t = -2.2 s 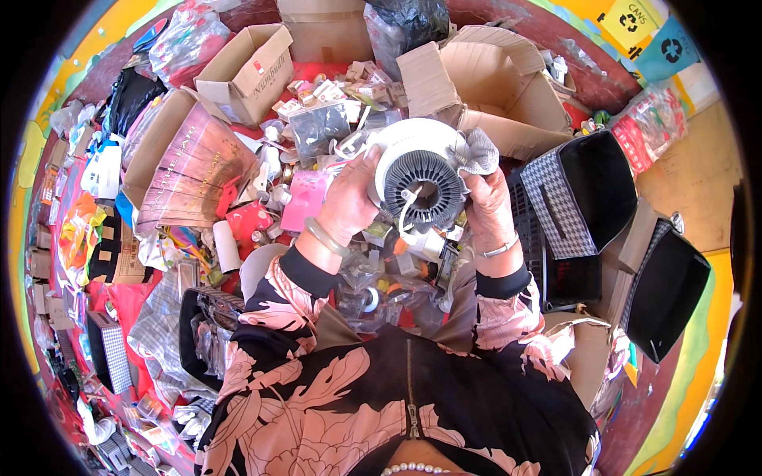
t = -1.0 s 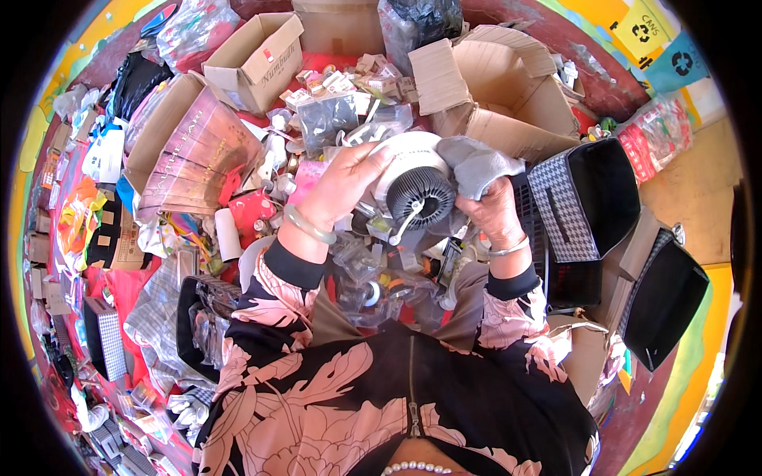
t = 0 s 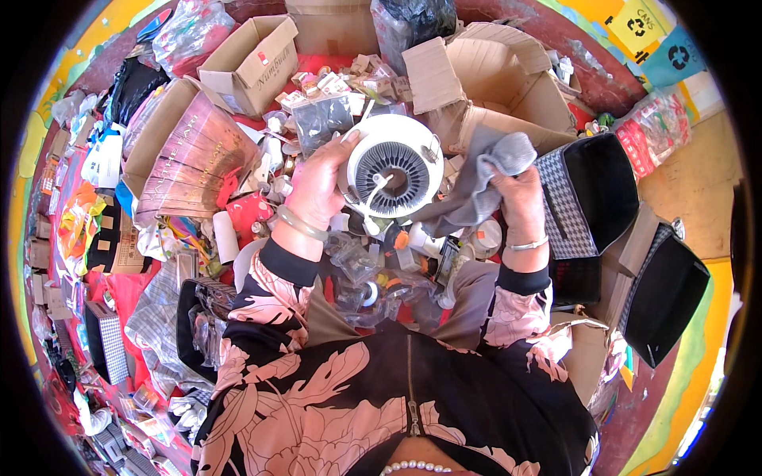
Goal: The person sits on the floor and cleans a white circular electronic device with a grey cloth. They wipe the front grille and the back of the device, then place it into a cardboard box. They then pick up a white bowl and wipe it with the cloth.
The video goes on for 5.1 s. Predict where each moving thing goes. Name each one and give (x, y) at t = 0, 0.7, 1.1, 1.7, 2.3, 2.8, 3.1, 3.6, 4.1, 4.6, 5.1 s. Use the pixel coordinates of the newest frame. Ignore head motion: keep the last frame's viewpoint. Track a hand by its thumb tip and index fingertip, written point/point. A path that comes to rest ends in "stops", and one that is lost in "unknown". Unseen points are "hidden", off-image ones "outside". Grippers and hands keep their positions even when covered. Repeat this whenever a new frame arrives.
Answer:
white round light fixture with dark fins: (393, 167) (397, 197) (396, 198) (399, 202) (395, 195) (400, 181) (383, 167) (388, 171) (382, 166) (385, 162) (388, 163)
grey cloth: (486, 176) (466, 180) (478, 179) (444, 180) (445, 178) (458, 177) (473, 183) (474, 178) (454, 176) (462, 176) (461, 176)
left hand: (353, 135)/(372, 133) (370, 160)/(386, 161) (372, 159)/(386, 163) (389, 182)/(394, 178) (375, 164)/(386, 162) (369, 152)/(383, 151) (339, 143)/(356, 137) (346, 149)/(365, 141) (332, 152)/(350, 137) (345, 159)/(356, 146) (343, 144)/(362, 139)
right hand: (484, 166)/(489, 152) (462, 196)/(459, 168) (470, 185)/(472, 162) (431, 207)/(427, 181) (428, 186)/(426, 174) (461, 155)/(462, 149) (480, 157)/(478, 152) (453, 177)/(467, 152) (435, 191)/(436, 171) (438, 193)/(435, 178) (440, 186)/(439, 177)

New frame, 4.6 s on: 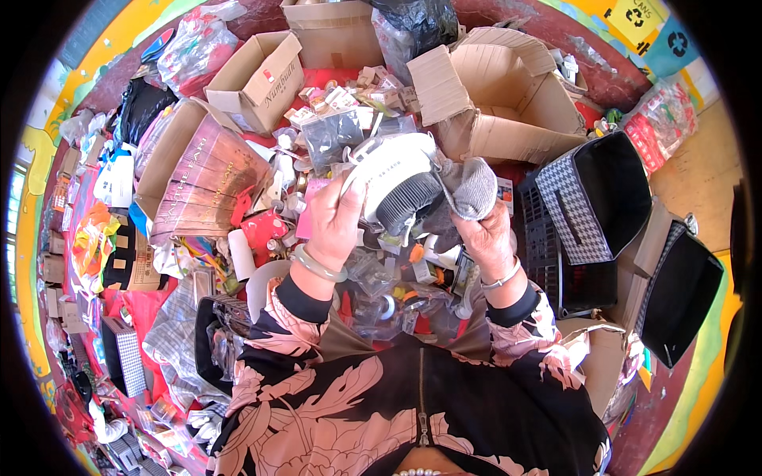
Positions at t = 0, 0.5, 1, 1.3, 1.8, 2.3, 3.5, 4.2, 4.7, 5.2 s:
white round light fixture with dark fins: (395, 182) (399, 182) (406, 186) (407, 192) (407, 205) (414, 207) (406, 187) (402, 190) (397, 177) (387, 180)
grey cloth: (473, 192) (472, 192) (460, 200) (466, 187) (446, 186) (483, 179) (464, 195) (458, 177) (407, 203) (491, 201)
left hand: (355, 181)/(365, 167) (352, 165)/(371, 159) (369, 183)/(381, 173) (375, 183)/(384, 171) (379, 175)/(392, 177) (388, 186)/(398, 180) (378, 181)/(382, 172) (386, 170)/(386, 189) (390, 176)/(390, 192) (358, 157)/(374, 160)
right hand: (450, 210)/(446, 195) (452, 203)/(450, 193) (454, 187)/(455, 179) (450, 196)/(454, 179) (447, 205)/(442, 186) (486, 179)/(489, 158) (445, 205)/(454, 183) (444, 180)/(448, 167) (416, 231)/(406, 217) (532, 159)/(526, 159)

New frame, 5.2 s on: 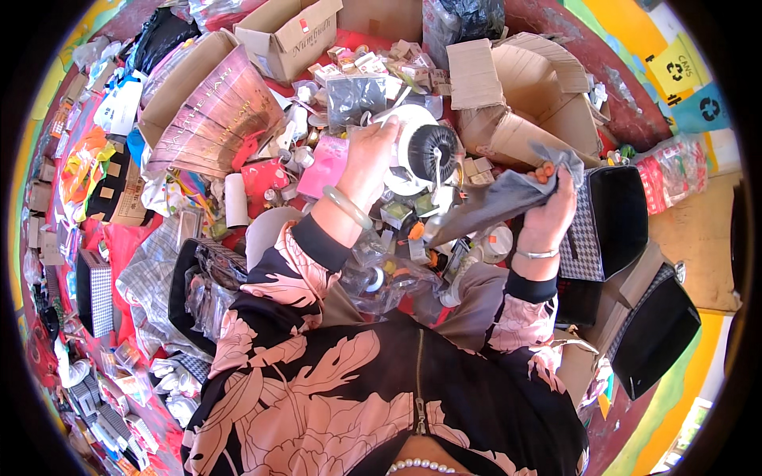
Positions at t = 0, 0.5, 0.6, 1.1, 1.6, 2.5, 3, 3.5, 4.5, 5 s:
white round light fixture with dark fins: (417, 149) (403, 127) (410, 128) (422, 110) (422, 119) (443, 149) (437, 154) (438, 154) (445, 161) (446, 156)
grey cloth: (512, 194) (480, 177) (473, 179) (465, 162) (475, 189) (517, 181) (513, 194) (503, 186) (489, 212) (476, 208)
left hand: (392, 119)/(406, 127) (361, 113)/(380, 104) (366, 115)/(385, 106) (372, 108)/(396, 97) (373, 112)/(391, 102) (399, 121)/(421, 118) (395, 123)/(412, 120) (398, 125)/(414, 121) (407, 141)/(419, 137) (415, 148)/(421, 137)
right hand: (559, 165)/(553, 163) (477, 169)/(482, 157) (469, 169)/(474, 155) (438, 183)/(436, 160) (493, 156)/(491, 145) (524, 172)/(545, 133) (531, 168)/(531, 158) (520, 191)/(525, 141) (481, 179)/(489, 172) (485, 182)/(483, 169)

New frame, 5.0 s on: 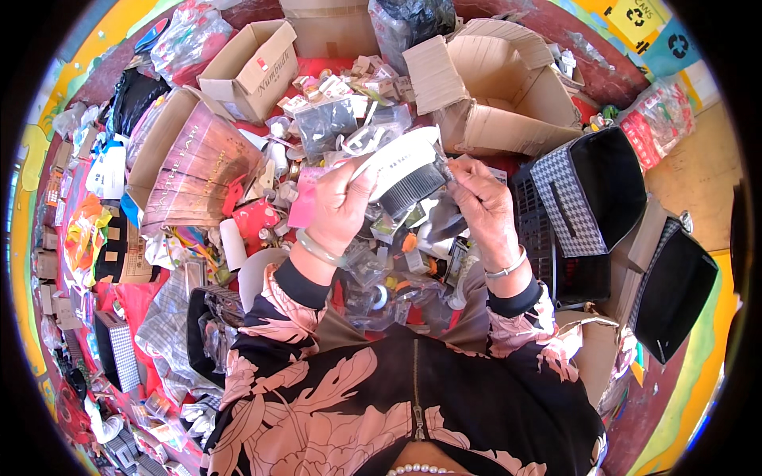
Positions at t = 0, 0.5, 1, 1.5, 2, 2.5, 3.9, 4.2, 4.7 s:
white round light fixture with dark fins: (405, 170) (408, 175) (411, 176) (407, 179) (406, 184) (414, 183) (397, 195) (385, 177) (398, 179)
grey cloth: (448, 214) (438, 220) (428, 229) (492, 220) (478, 207) (485, 209) (480, 201) (468, 200) (450, 219)
left hand: (370, 170)/(377, 157) (385, 190)/(395, 166) (396, 190)/(403, 172) (357, 157)/(375, 153) (366, 156)/(381, 157) (395, 194)/(405, 179) (362, 168)/(379, 169) (340, 151)/(356, 146) (370, 174)/(375, 166)
right hand: (453, 186)/(447, 173) (454, 181)/(449, 169) (438, 214)/(432, 197) (540, 162)/(524, 157) (503, 168)/(496, 157) (427, 207)/(419, 192) (487, 171)/(482, 165) (487, 179)/(489, 166) (442, 183)/(452, 177)

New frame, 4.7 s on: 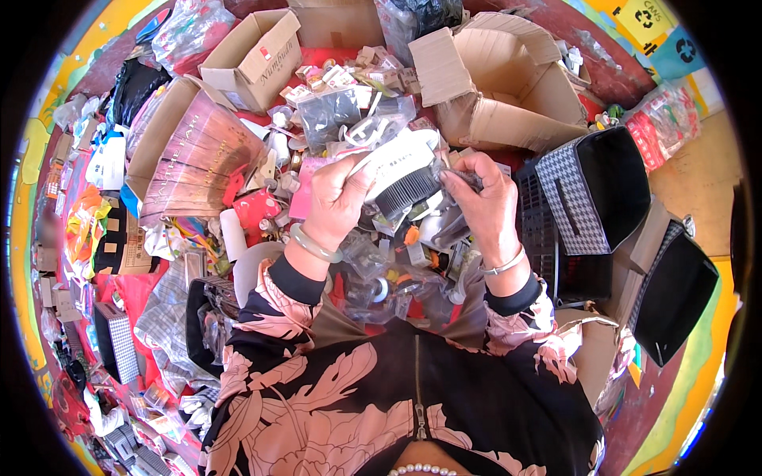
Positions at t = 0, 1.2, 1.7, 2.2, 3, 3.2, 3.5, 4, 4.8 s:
white round light fixture with dark fins: (401, 173) (382, 162) (390, 167) (413, 184) (416, 185) (416, 186) (419, 188) (386, 162) (397, 172)
grey cloth: (454, 214) (458, 192) (444, 204) (455, 233) (455, 227) (451, 228) (452, 232) (461, 221) (456, 199)
left hand: (372, 167)/(378, 158) (337, 154)/(354, 155) (354, 167)/(365, 161) (386, 192)/(392, 170) (388, 193)/(394, 174) (394, 195)/(401, 179) (398, 199)/(403, 183) (338, 147)/(356, 140) (353, 153)/(369, 139)
right hand: (446, 177)/(456, 171) (494, 141)/(496, 138) (444, 162)/(451, 153) (446, 166)/(446, 153) (449, 175)/(447, 161) (446, 173)/(446, 159) (449, 178)/(446, 164) (467, 174)/(463, 165) (446, 162)/(452, 153)

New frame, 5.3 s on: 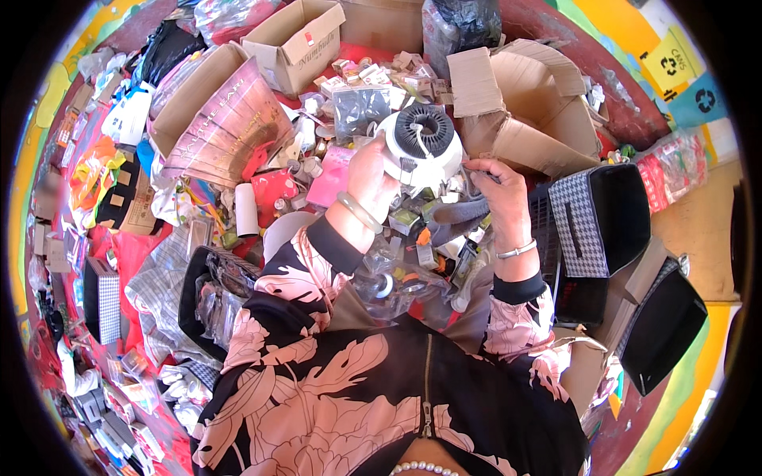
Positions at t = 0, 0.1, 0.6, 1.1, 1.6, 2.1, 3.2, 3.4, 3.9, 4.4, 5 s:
white round light fixture with dark fins: (420, 144) (417, 137) (417, 108) (432, 126) (470, 148) (439, 139) (405, 124) (412, 125) (440, 156) (466, 175) (464, 208)
grey cloth: (460, 214) (463, 211) (443, 218) (483, 192) (457, 215) (487, 208) (506, 238) (507, 239) (574, 243) (455, 195) (499, 180)
left hand: (386, 130)/(403, 124) (380, 127)/(397, 121) (363, 108)/(391, 99) (382, 117)/(403, 110) (411, 117)/(420, 113) (410, 127)/(431, 117) (379, 115)/(399, 99) (401, 123)/(413, 103) (410, 131)/(440, 123) (440, 160)/(473, 162) (440, 158)/(479, 170)
right hand: (476, 177)/(471, 163) (476, 176)/(472, 166) (453, 185)/(445, 177) (511, 155)/(495, 150) (499, 161)/(493, 166) (499, 170)/(494, 162) (588, 210)/(566, 194) (577, 240)/(553, 222) (655, 224)/(636, 194) (444, 211)/(472, 174) (500, 194)/(520, 164)

